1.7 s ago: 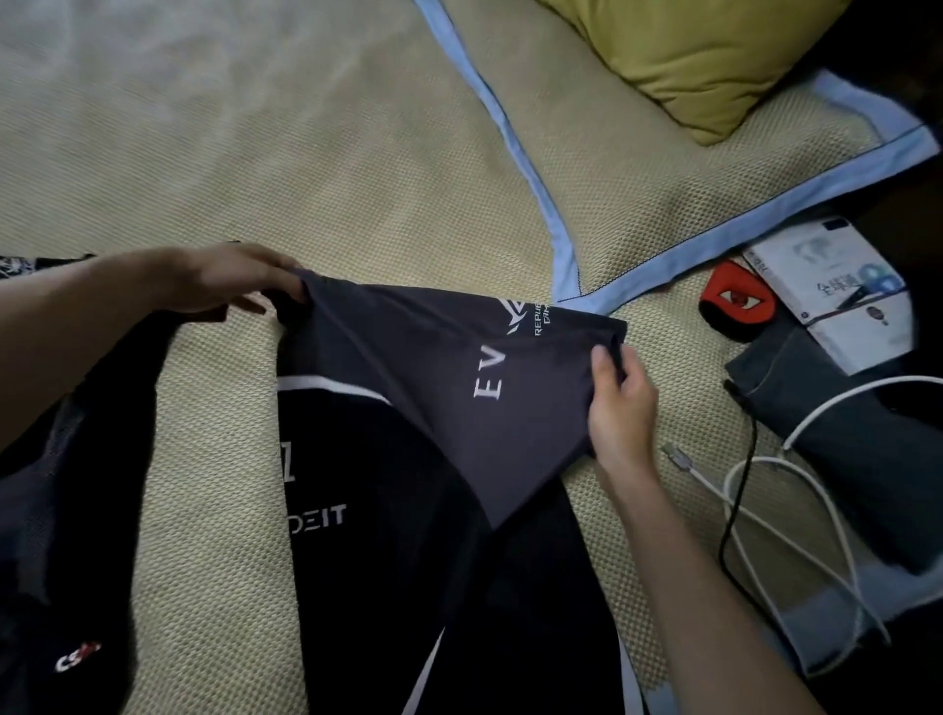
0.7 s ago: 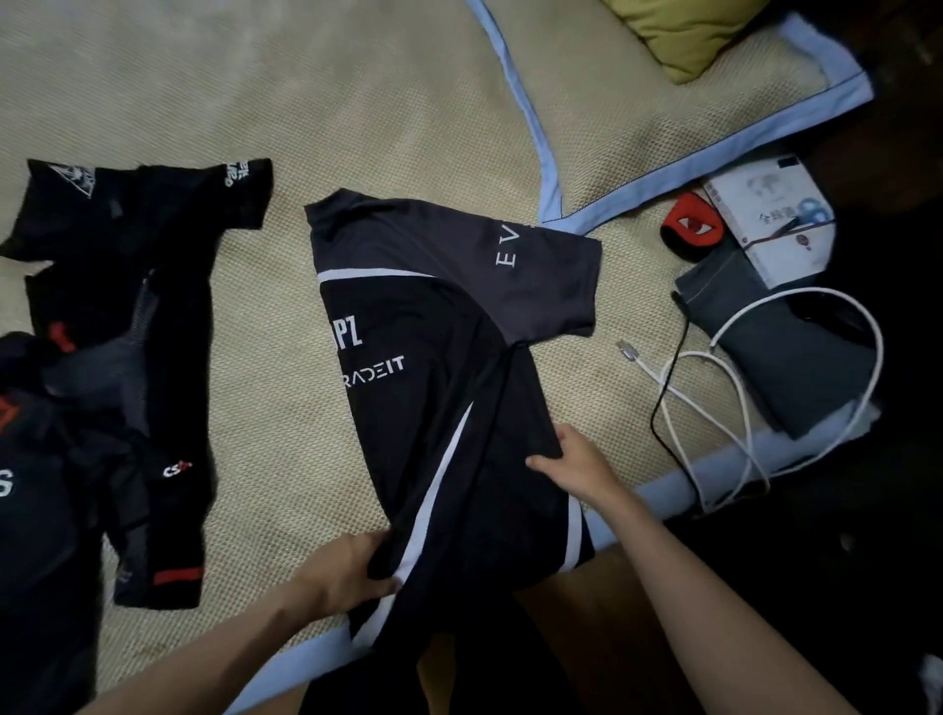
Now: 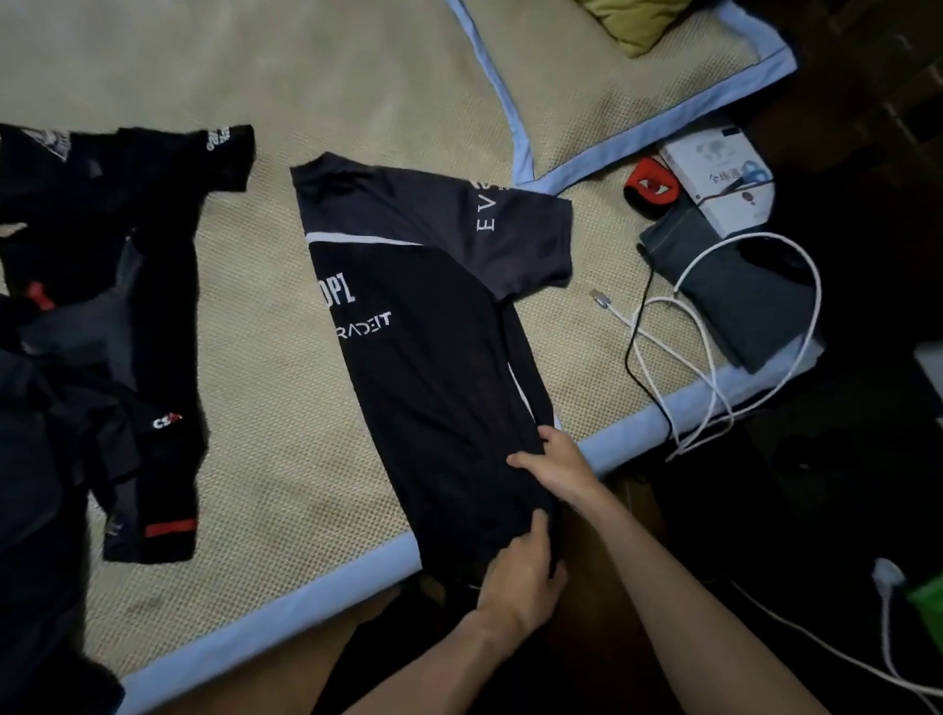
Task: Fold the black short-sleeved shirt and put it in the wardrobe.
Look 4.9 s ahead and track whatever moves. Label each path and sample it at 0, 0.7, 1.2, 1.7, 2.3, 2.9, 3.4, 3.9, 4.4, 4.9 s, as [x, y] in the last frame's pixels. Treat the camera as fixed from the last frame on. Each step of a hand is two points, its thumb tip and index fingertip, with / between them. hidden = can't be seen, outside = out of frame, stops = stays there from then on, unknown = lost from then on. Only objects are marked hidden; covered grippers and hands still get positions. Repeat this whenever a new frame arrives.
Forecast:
black jersey with grey sleeves and white stripes: [435, 369] [444, 356] [445, 356] [450, 344] [449, 325] [423, 317] [419, 306] [410, 239] [449, 348] [444, 312]
left hand: [562, 561]/[549, 520] [477, 497]/[473, 467] [437, 519]/[434, 468] [477, 340]/[457, 301] [485, 246]/[476, 212] [311, 231]/[288, 218] [317, 125]/[313, 125] [325, 153]/[319, 131] [386, 334]/[383, 301] [374, 219]/[368, 218]
right hand: [508, 458]/[512, 441] [561, 462]/[572, 450] [567, 458]/[574, 451] [506, 330]/[520, 351] [523, 226]/[520, 239] [430, 243]/[449, 231] [429, 180]/[430, 169] [455, 154]/[458, 132] [496, 298]/[489, 261] [467, 209]/[478, 200]

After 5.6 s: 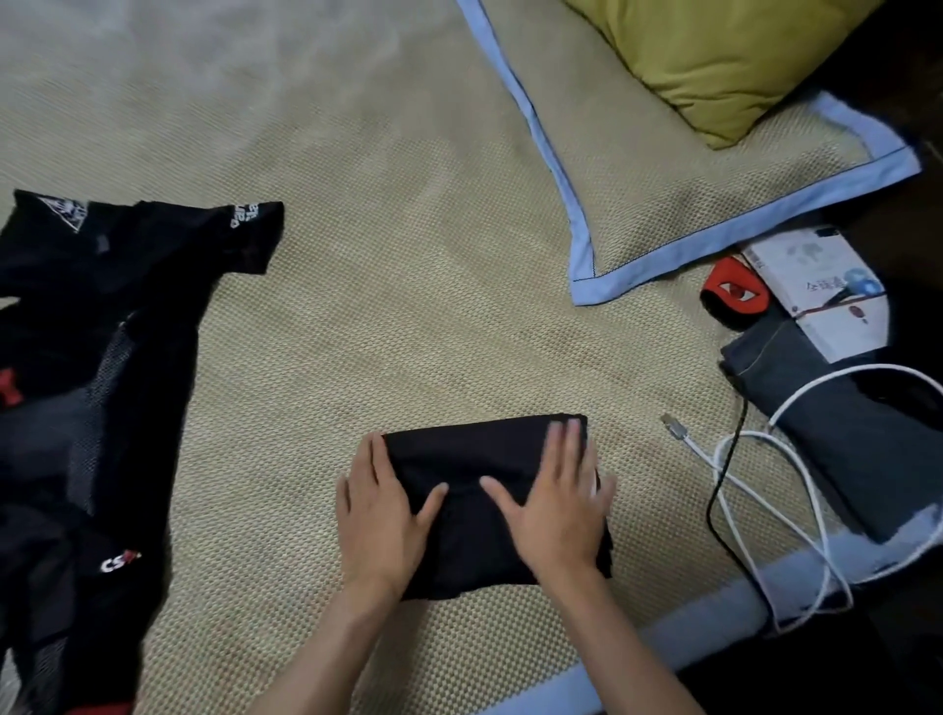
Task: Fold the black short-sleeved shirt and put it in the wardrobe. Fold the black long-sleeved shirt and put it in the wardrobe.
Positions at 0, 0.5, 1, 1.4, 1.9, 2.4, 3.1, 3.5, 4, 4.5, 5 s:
black jersey with grey sleeves and white stripes: [479, 509] [402, 512] hidden hidden hidden hidden hidden hidden hidden hidden hidden
left hand: [443, 483]/[377, 436] [318, 512]/[316, 493] unknown
right hand: [486, 472]/[561, 424] [446, 474]/[484, 427] unknown

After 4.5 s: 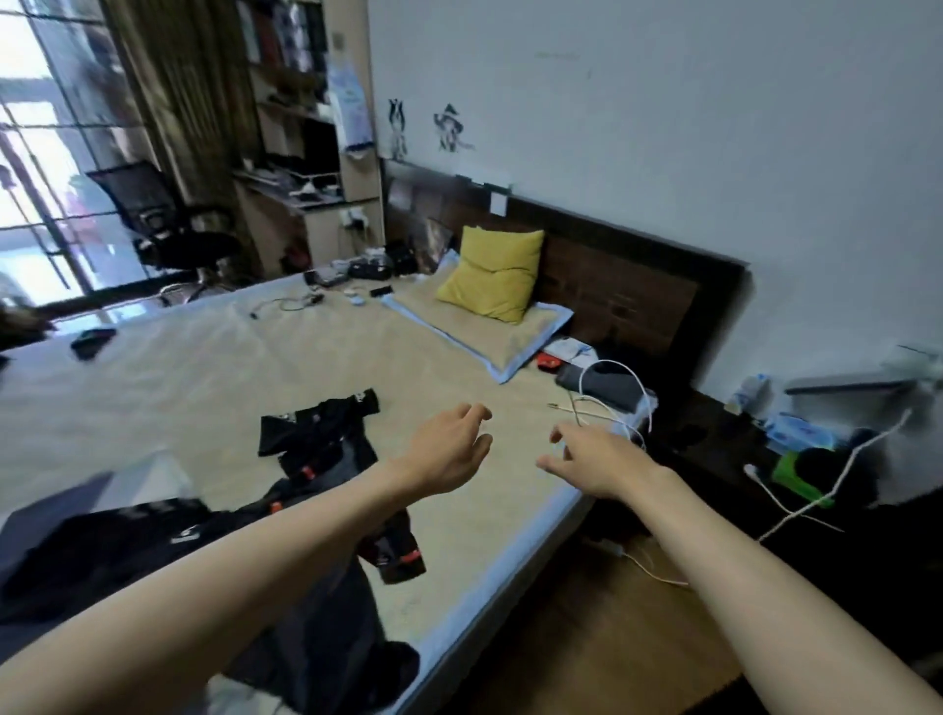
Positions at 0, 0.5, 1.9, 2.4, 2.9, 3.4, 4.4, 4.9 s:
black Astralis jersey with red collar trim: [250, 597] [250, 597] [248, 591] [248, 473] [313, 277] [395, 192] [448, 374] [422, 444]
left hand: [488, 434]/[486, 414] [310, 446]/[304, 439] [220, 522]/[219, 508] [193, 414]/[180, 418] [176, 172]/[159, 187] [252, 65]/[271, 70] [404, 353]/[397, 369] [368, 418]/[368, 422]
right hand: [534, 461]/[554, 443] [378, 454]/[395, 442] [277, 506]/[281, 505] [283, 401]/[275, 388] [300, 172]/[297, 168] [403, 72]/[391, 67] [468, 342]/[465, 345] [413, 398]/[414, 400]

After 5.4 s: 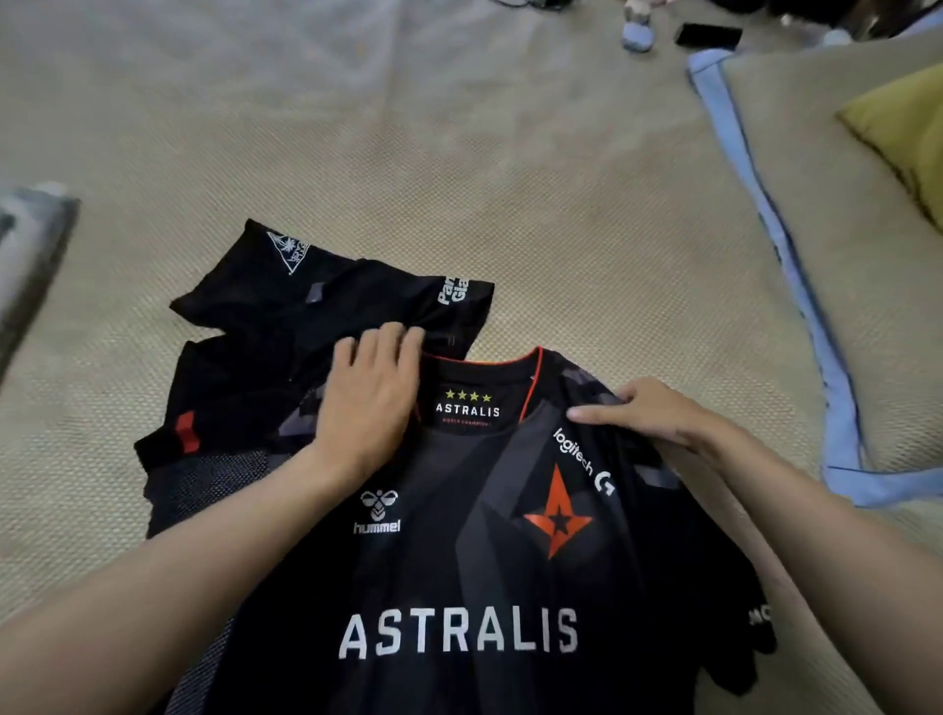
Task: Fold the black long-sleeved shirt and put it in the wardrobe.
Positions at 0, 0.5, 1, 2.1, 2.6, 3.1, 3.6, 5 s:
black Astralis jersey with red collar trim: [464, 590] [477, 603] [498, 617] [503, 622] [499, 616] [464, 632] [402, 663] [420, 645]
left hand: [402, 371]/[405, 335] [593, 532]/[584, 468] [594, 533]/[585, 466] [612, 536]/[601, 462] [614, 539]/[599, 462] [323, 486]/[284, 444] [236, 519]/[254, 509] outside
right hand: [569, 419]/[600, 438] [728, 503]/[745, 521] [797, 561]/[807, 570] [845, 513]/[863, 509] [863, 506]/[879, 510] [474, 481]/[475, 471] [305, 449]/[319, 454] [278, 490]/[313, 451]

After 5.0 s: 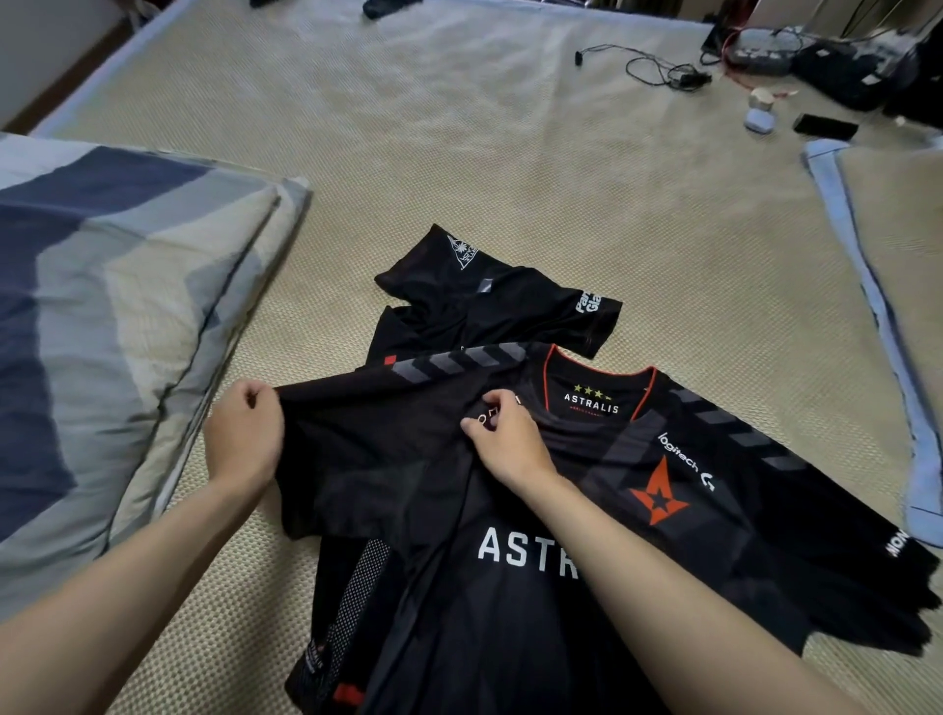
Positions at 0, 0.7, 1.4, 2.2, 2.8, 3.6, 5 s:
black Astralis jersey with red collar trim: [560, 553] [560, 553] [662, 598] [689, 584] [687, 632] outside [724, 636]
left hand: [259, 390]/[273, 404] [330, 401]/[339, 397] [588, 430]/[612, 416] [685, 379]/[677, 374] [704, 575]/[692, 556] outside [742, 619]/[748, 571]
right hand: [462, 419]/[482, 400] [415, 429]/[431, 391] [814, 574]/[801, 556] [932, 555]/[910, 562] [914, 600]/outside outside [883, 697]/[843, 683]

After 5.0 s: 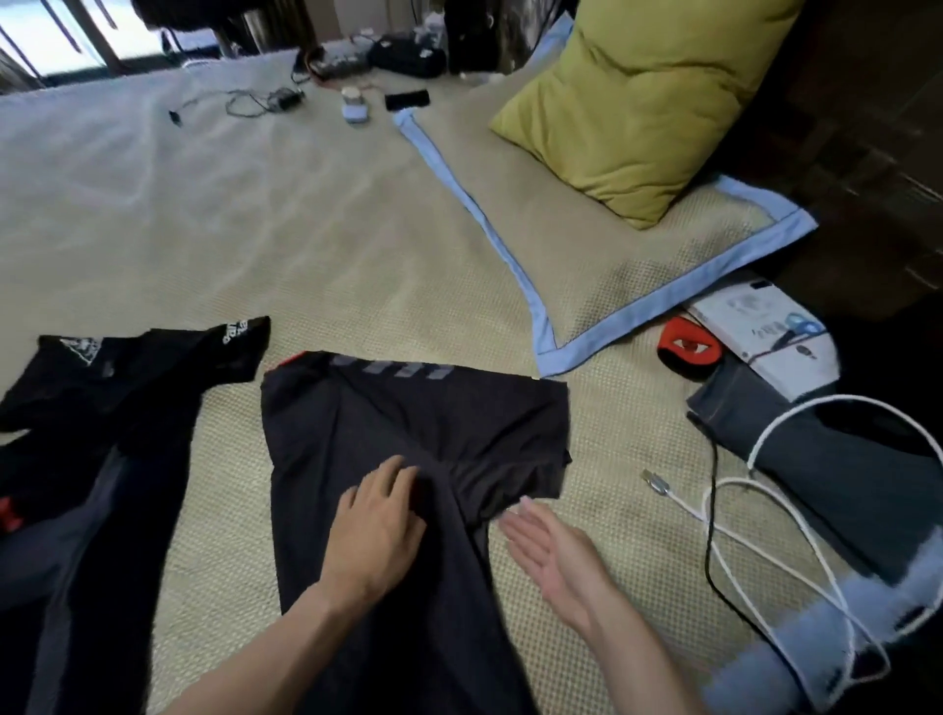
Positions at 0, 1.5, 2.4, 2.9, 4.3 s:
black Astralis jersey with red collar trim: [405, 545] [340, 461] [403, 652] [358, 559] [382, 617]
left hand: [410, 522]/[412, 480] [220, 287]/[217, 263] [312, 523]/[296, 479] [279, 462]/[269, 458] [285, 590]/[276, 596]
right hand: [516, 510]/[512, 516] [378, 301]/[382, 283] [413, 493]/[414, 446] [426, 434]/[424, 417] [453, 558]/[484, 525]

